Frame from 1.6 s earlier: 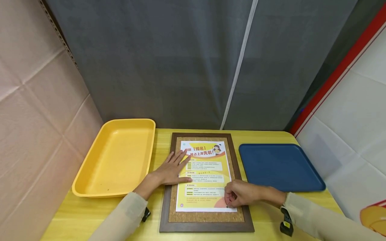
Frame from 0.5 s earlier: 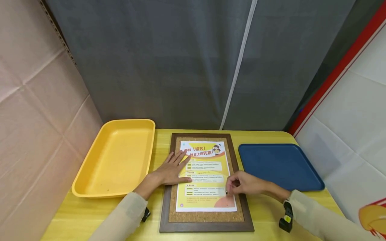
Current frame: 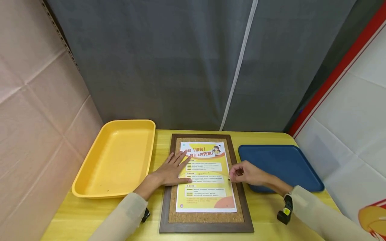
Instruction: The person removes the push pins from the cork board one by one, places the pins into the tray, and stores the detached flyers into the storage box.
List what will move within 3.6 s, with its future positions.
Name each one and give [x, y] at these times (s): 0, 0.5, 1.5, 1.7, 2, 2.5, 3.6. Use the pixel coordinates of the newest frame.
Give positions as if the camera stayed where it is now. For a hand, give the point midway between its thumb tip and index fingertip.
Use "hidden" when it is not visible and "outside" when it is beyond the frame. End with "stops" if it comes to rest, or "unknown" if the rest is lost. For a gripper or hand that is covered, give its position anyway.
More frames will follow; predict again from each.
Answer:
white push pin: [229, 179] [239, 164] [250, 154] [250, 154] [250, 153] [250, 154] hidden
right hand: [231, 182] [240, 167] [252, 155] [251, 155] [252, 155] [252, 155] [233, 160]

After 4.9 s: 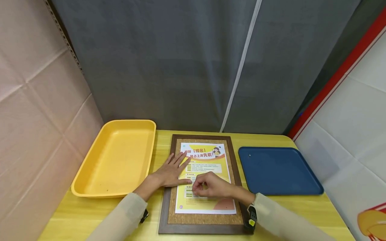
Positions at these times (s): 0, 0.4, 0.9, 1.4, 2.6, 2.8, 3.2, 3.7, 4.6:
right hand: [193, 196] [188, 202] [184, 206] stops

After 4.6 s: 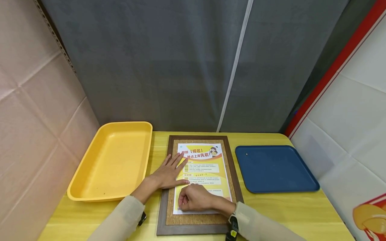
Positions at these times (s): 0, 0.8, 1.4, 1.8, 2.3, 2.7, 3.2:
pink push pin: [179, 208] [179, 208] [179, 209] [183, 206] [192, 198] [201, 190] [212, 181]
right hand: [181, 209] [181, 210] [182, 212] [184, 209] [194, 200] [202, 192] [214, 182]

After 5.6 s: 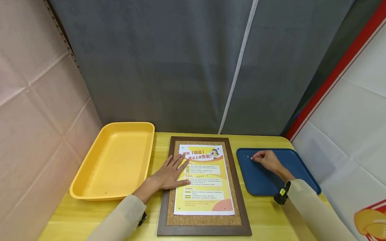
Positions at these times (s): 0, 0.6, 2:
right hand: [254, 160] [254, 160] [241, 152]

